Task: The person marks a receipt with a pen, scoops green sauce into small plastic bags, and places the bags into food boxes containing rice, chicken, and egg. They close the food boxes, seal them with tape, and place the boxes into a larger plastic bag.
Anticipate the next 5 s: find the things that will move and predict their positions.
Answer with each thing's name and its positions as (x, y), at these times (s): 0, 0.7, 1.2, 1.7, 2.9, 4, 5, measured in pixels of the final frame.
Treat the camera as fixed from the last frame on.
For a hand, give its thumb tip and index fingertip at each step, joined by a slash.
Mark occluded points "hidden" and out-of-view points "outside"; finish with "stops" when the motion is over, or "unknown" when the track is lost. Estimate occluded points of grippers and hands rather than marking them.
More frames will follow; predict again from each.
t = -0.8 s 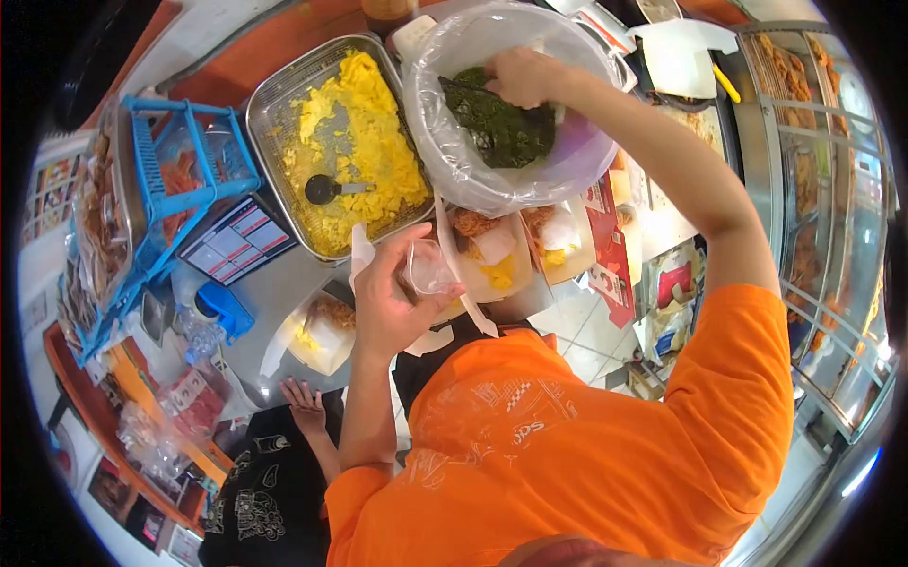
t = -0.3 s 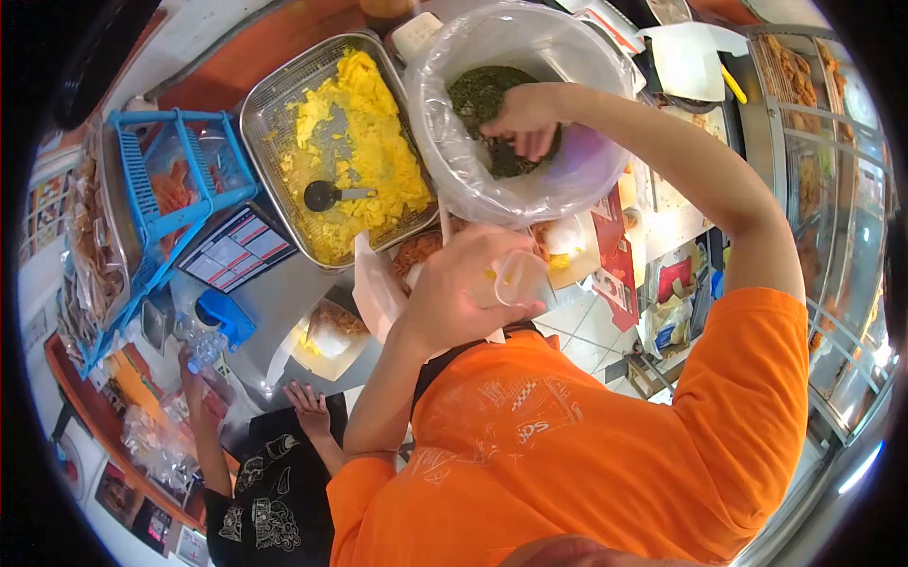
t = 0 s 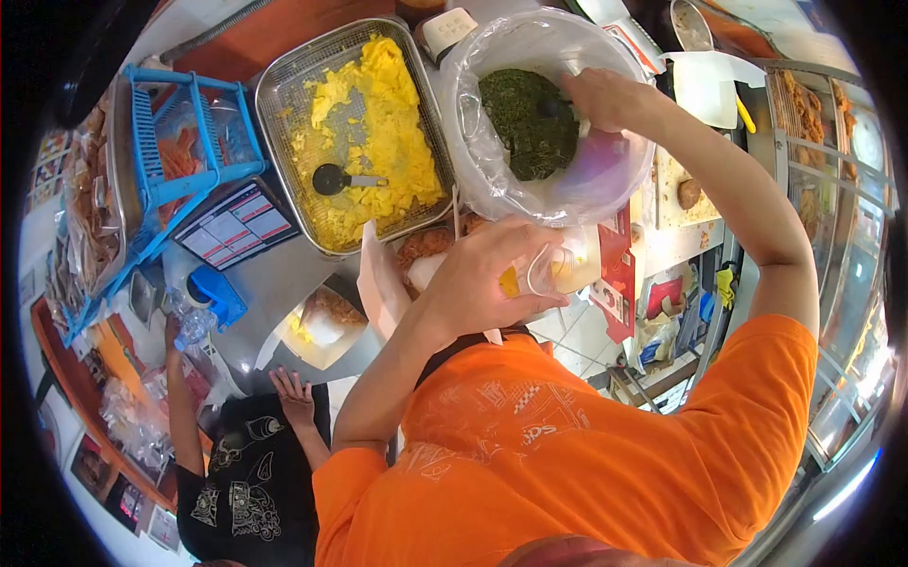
small clear plastic sauce container: (553, 269) (554, 250) (548, 206) (598, 103) (451, 347) (320, 441) (303, 361)
black sauce spoon: (553, 102) (579, 116) (602, 130) (639, 102) (540, 70) stops
left hand: (563, 301)/(557, 237) (571, 284)/(561, 227) (586, 235)/(564, 180) (618, 130)/(576, 86) (426, 343)/(428, 323) (303, 444)/(308, 435) (308, 358)/(297, 347)
right hand: (586, 112)/(584, 106) (589, 135)/(591, 137) (647, 136)/(639, 132) (700, 142)/(693, 123) (485, 329)/(460, 300) (314, 426)/(317, 426) (275, 373)/(270, 356)

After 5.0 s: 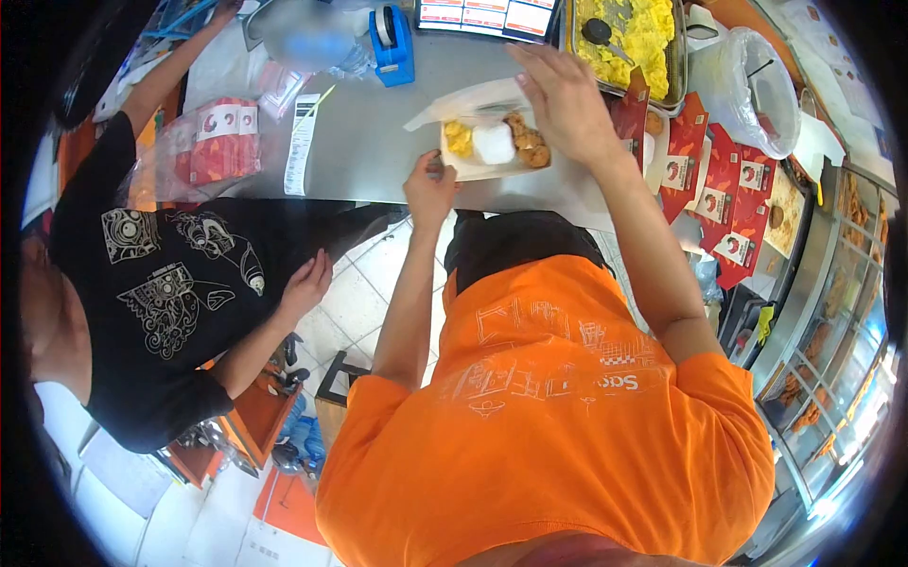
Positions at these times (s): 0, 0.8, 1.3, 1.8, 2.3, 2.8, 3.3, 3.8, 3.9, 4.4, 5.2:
red food box with rice, chicken and egg: (494, 143) (487, 149) (485, 157) (491, 154) (491, 161) (491, 159) (392, 148) (355, 148) (355, 148) (358, 147) (335, 139)
left hand: (451, 164)/(439, 150) (442, 130)/(436, 124) (436, 144)/(436, 144) (465, 164)/(457, 142) (468, 185)/(473, 146) (469, 185)/(473, 144) (413, 179)/(382, 152) (391, 80)/(397, 49) (395, 82)/(396, 50) (391, 146)/(361, 124) (360, 135)/(328, 122)
right hand: (517, 89)/(519, 74) (529, 129)/(534, 134) (524, 140)/(528, 150) (518, 175)/(498, 136) (535, 177)/(504, 147) (535, 185)/(499, 153) (403, 55)/(408, 59) (403, 69)/(400, 77) (415, 66)/(420, 68) (393, 132)/(385, 81) (462, 182)/(453, 153)

